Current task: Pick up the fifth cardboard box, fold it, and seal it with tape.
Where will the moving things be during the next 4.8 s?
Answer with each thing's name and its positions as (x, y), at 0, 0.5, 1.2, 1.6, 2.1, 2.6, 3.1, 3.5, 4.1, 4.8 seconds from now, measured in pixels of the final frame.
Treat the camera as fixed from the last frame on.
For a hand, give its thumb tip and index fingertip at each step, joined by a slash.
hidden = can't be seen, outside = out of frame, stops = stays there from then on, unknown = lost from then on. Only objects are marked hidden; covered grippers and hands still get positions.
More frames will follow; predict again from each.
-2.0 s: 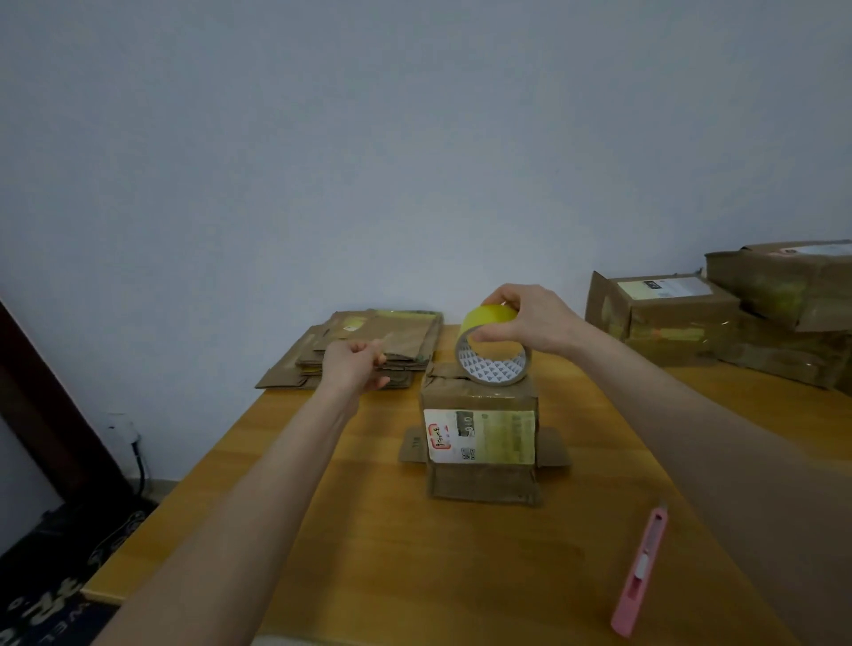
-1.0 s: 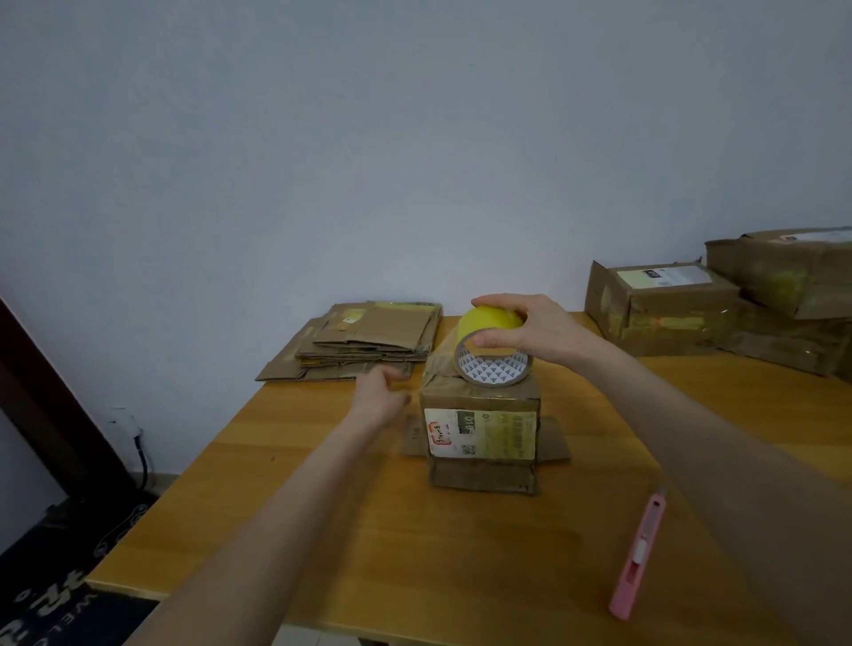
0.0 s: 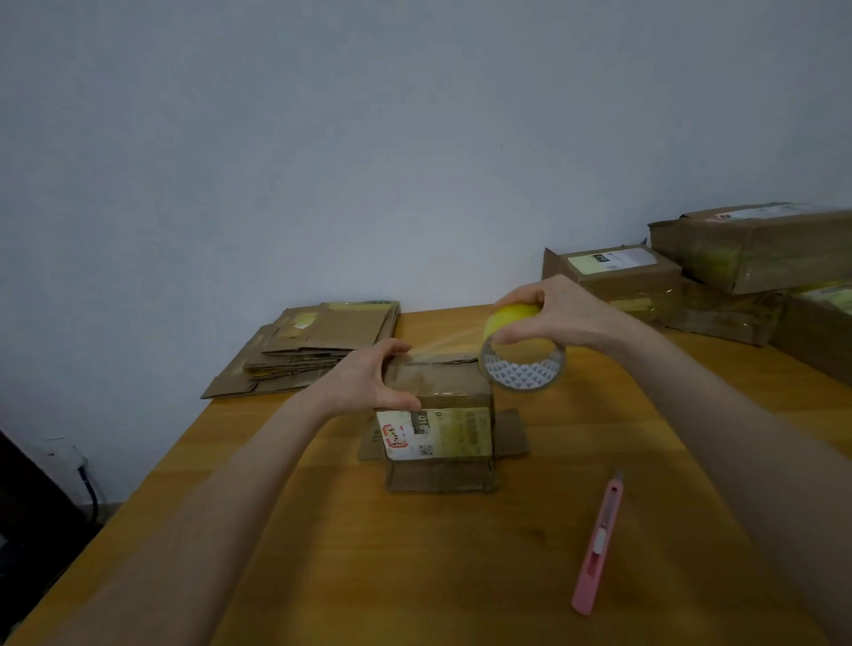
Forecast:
yellow tape roll: (522, 349) (539, 380) (510, 400) (510, 405) (538, 401) (547, 418) (544, 419) (549, 421) (545, 407) (557, 408)
pink utility knife: (599, 543) (599, 543) (599, 543) (599, 543) (599, 543) (599, 543) (599, 543) (595, 527) (470, 368) (475, 375)
small cardboard box with shipping label: (437, 418) (444, 413) (425, 418) (418, 416) (423, 414) (421, 408) (429, 408) (429, 408) (433, 396) (429, 394)
left hand: (423, 404)/(413, 343) (432, 400)/(430, 338) (430, 364)/(408, 343) (476, 391)/(478, 344) (465, 390)/(474, 346) (457, 387)/(471, 344) (516, 424)/(510, 412) (586, 545)/(573, 520) (466, 366)/(472, 339) (465, 386)/(468, 367)
right hand: (490, 334)/(486, 308) (513, 363)/(514, 341) (487, 383)/(492, 362) (507, 395)/(510, 365) (519, 396)/(520, 360) (514, 402)/(518, 374) (509, 406)/(517, 371) (510, 405)/(523, 370) (529, 405)/(549, 367) (537, 404)/(553, 367)

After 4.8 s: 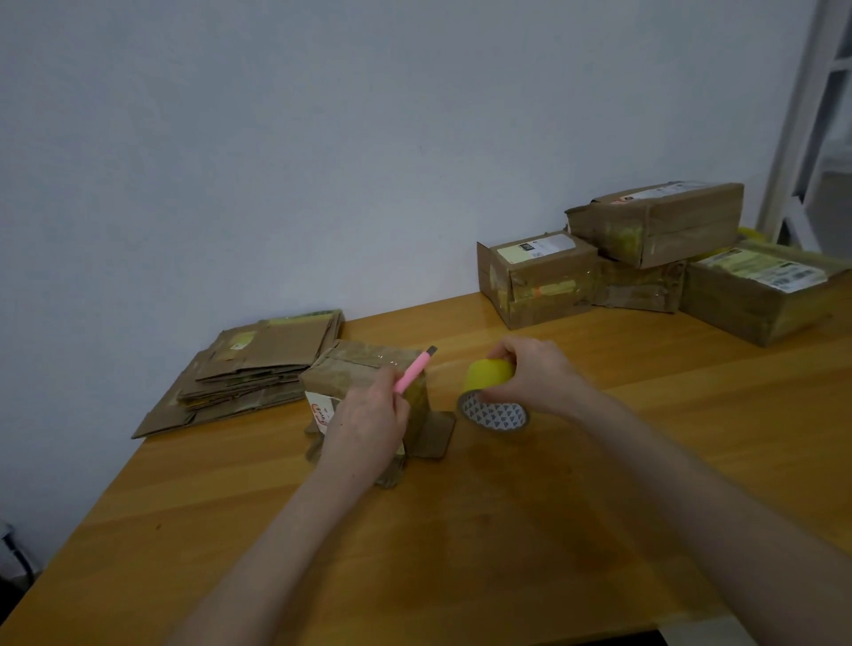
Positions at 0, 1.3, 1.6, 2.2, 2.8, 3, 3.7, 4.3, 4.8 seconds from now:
pink utility knife: (410, 374) (402, 359) (410, 354) (409, 360) (421, 366) (423, 366) (431, 377) stops
left hand: (401, 387)/(404, 368) (392, 361)/(391, 363) (405, 360)/(404, 348) (398, 371)/(408, 339) (410, 373)/(414, 358) (414, 371)/(414, 365) (422, 383)/(424, 378) (423, 379)/(420, 394) (423, 380)/(410, 397)

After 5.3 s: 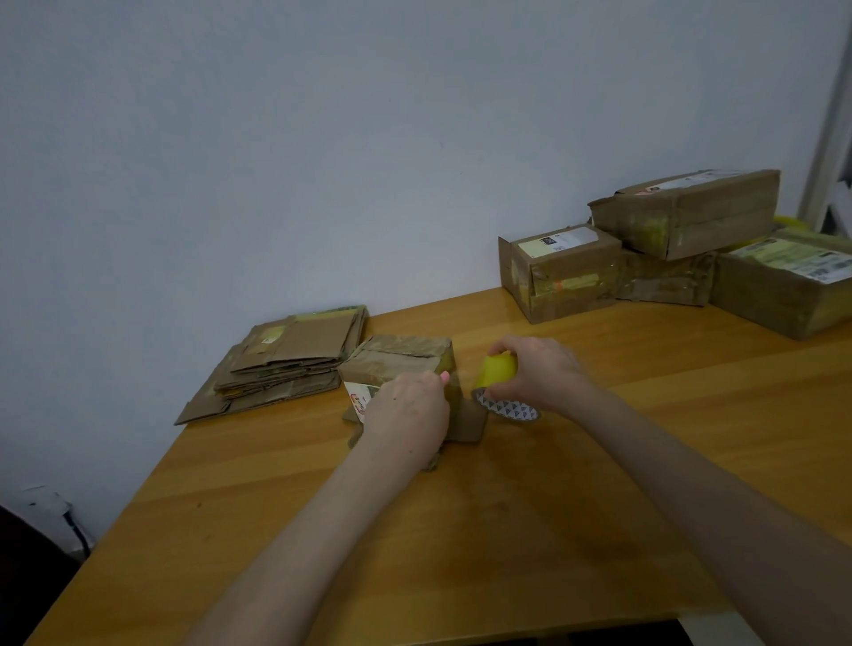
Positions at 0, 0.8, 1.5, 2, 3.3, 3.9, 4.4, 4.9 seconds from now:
yellow tape roll: (505, 386) (507, 387) (508, 388) (508, 376) (586, 331) (613, 334) (612, 339) (617, 344)
pink utility knife: (445, 378) (451, 377) (444, 371) (459, 412) (560, 458) stops
left hand: (440, 382)/(430, 390) (447, 377)/(449, 369) (439, 373)/(434, 369) (452, 422)/(462, 389) (541, 297)/(538, 292) (562, 296)/(571, 306) (569, 303)/(570, 307) (576, 307)/(562, 318)
right hand: (480, 389)/(488, 348) (487, 390)/(503, 350) (488, 388)/(507, 347) (497, 380)/(512, 342) (568, 357)/(594, 313) (595, 363)/(619, 317) (595, 365)/(617, 318) (597, 366)/(621, 323)

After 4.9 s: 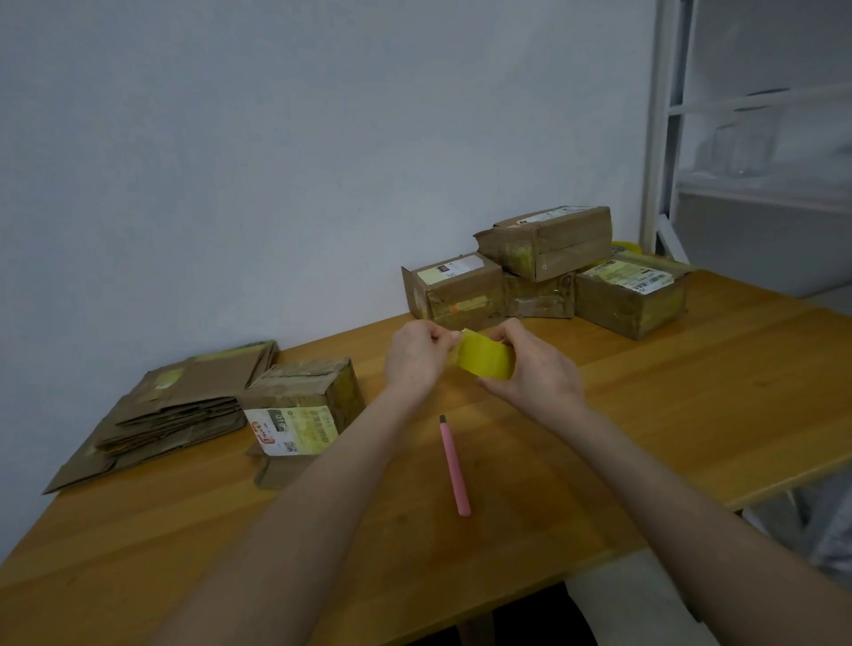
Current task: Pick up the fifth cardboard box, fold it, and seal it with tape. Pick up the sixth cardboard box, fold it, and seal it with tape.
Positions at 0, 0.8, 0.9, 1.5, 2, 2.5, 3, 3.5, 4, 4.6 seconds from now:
yellow tape roll: (485, 356) (509, 414) stops
pink utility knife: (455, 466) (455, 466) (455, 466) (455, 466) (455, 466) (455, 466) (455, 466) (455, 466) (322, 446) (174, 525)
small cardboard box with shipping label: (302, 414) (309, 424) (303, 424) (314, 426) (345, 276) (430, 243) stops
left hand: (456, 326)/(448, 337) (302, 367)/(272, 369) (302, 366)/(273, 392) (284, 381)/(285, 413) (307, 283)/(302, 272) (401, 251)/(407, 229) (362, 321)/(346, 281) (440, 431)/(409, 420) (326, 463)/(320, 460) (194, 453)/(177, 440)
right hand: (474, 377)/(490, 337) (301, 379)/(338, 355) (310, 377)/(350, 351) (310, 381)/(335, 402) (384, 279)/(381, 247) (431, 261)/(432, 220) (388, 287)/(386, 250) (387, 348)/(373, 328) (353, 379)/(342, 362) (285, 407)/(279, 383)

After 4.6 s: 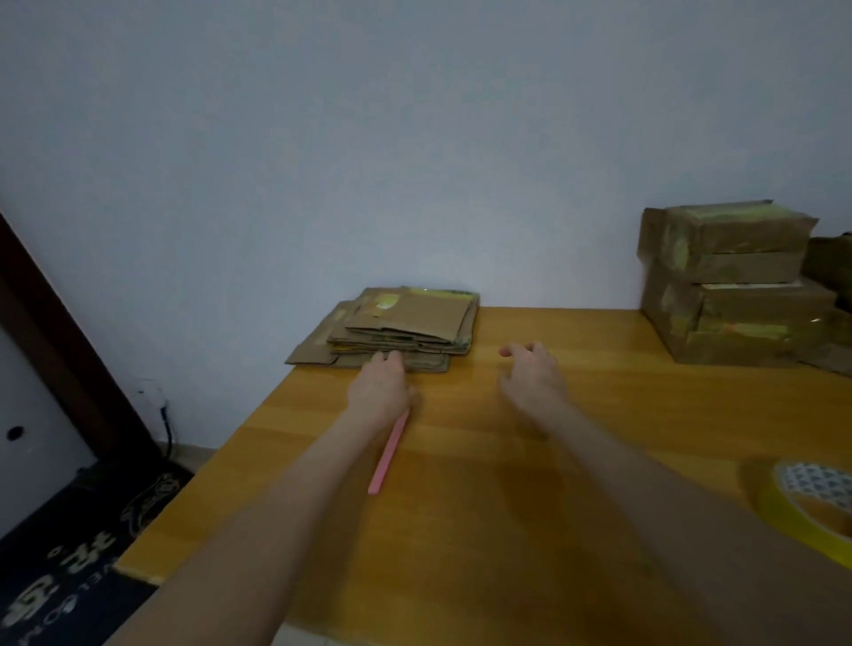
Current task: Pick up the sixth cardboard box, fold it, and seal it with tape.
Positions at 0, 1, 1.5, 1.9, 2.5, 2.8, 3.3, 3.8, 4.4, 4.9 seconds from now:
plain cardboard box with yellow tape remnants: (410, 312) (469, 297) (584, 395) (618, 410) (586, 413) (583, 424) (598, 401) (576, 437) (590, 452) (588, 454)
left hand: (414, 382)/(400, 363) (430, 274)/(413, 276) (576, 401)/(514, 337) (608, 386)/(585, 334) (579, 374)/(523, 315) (555, 374)/(536, 341) (504, 368)/(500, 378) (502, 419)/(498, 403) (588, 419)/(579, 365) (585, 427)/(542, 363)
right hand: (507, 372)/(503, 344) (521, 336)/(527, 317) (604, 420)/(654, 389) (626, 393)/(644, 341) (627, 384)/(654, 332) (625, 380)/(623, 346) (640, 388)/(638, 335) (606, 431)/(598, 370) (604, 435)/(596, 379) (598, 432)/(608, 374)

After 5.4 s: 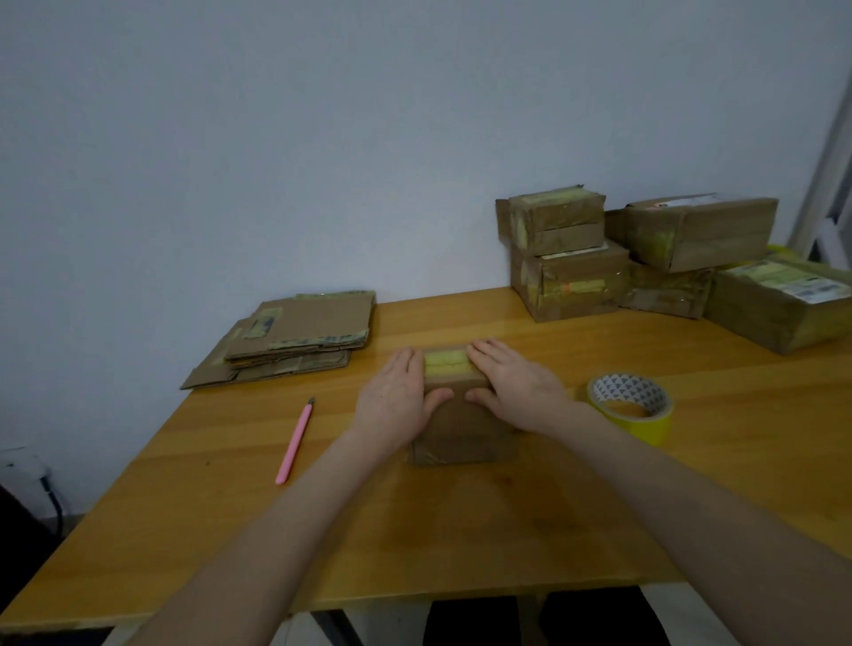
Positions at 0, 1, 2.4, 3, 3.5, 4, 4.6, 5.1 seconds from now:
yellow tape roll: (628, 409) (549, 343) (459, 324) (448, 321) (451, 326) (467, 327) stops
plain cardboard box with yellow tape remnants: (457, 404) (468, 410) (467, 395) (467, 395) (467, 395) (467, 395) (467, 395) (484, 400)
left hand: (452, 385)/(422, 343) (460, 377)/(455, 343) (444, 299)/(439, 308) (398, 315)/(403, 323) (398, 332)/(400, 339) (380, 349)/(384, 357) (414, 398)/(394, 385) (470, 401)/(428, 341)
right hand: (462, 388)/(466, 341) (536, 310)/(548, 327) (447, 348)/(440, 296) (453, 320)/(435, 285) (447, 329)/(450, 306) (470, 320)/(450, 296) (458, 326)/(454, 309) (457, 328)/(454, 302)

